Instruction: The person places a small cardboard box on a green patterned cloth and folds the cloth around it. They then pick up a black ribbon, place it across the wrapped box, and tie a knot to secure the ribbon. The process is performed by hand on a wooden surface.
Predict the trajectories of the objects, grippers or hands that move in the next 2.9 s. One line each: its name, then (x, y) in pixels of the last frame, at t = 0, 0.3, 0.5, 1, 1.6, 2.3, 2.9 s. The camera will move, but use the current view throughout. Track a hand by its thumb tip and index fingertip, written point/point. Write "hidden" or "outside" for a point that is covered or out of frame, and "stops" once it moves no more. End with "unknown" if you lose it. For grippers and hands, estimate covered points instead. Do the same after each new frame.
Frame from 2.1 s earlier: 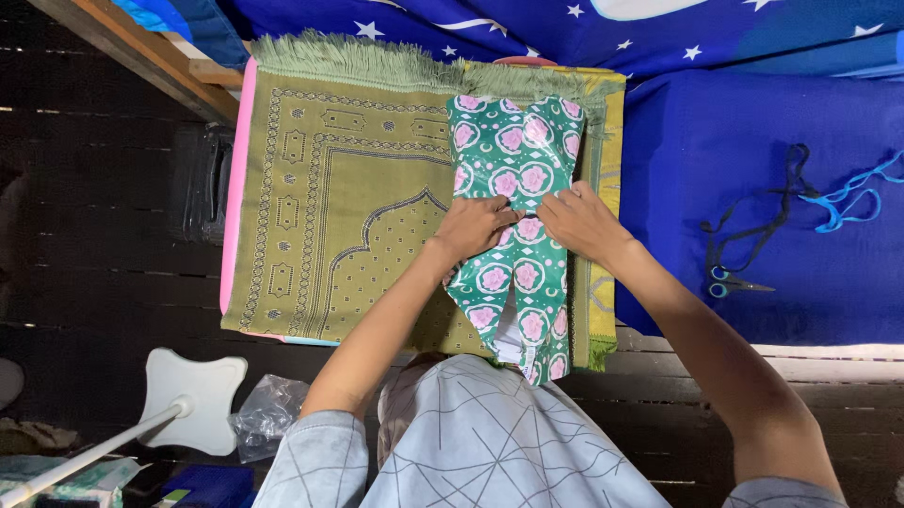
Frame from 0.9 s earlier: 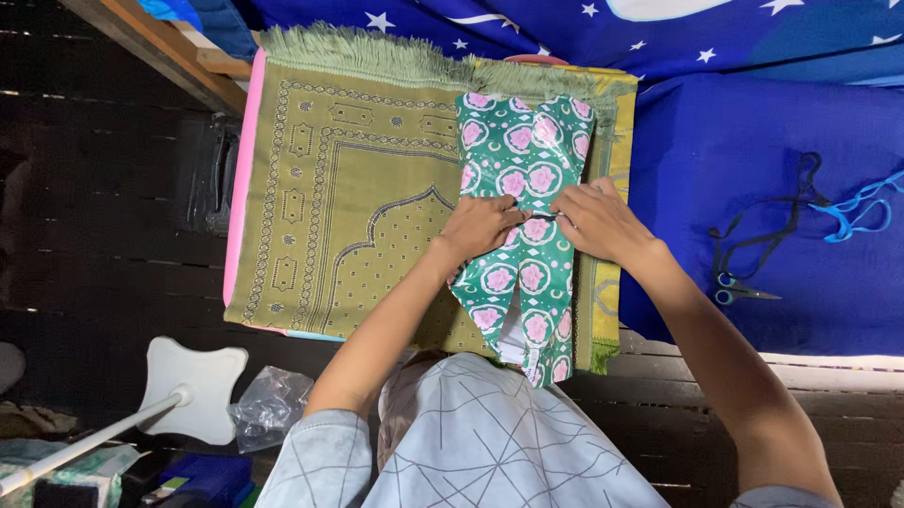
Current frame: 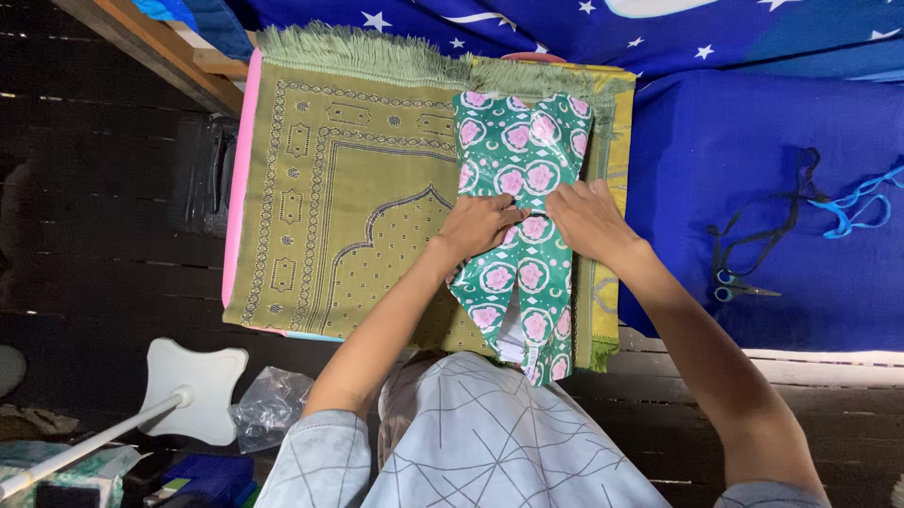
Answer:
right hand: (554, 212)/(554, 210) (558, 216)/(556, 210) (559, 224)/(562, 222) (557, 225)/(557, 227) (546, 220)/(552, 216) (533, 228)/(546, 222) (537, 229)/(545, 225)

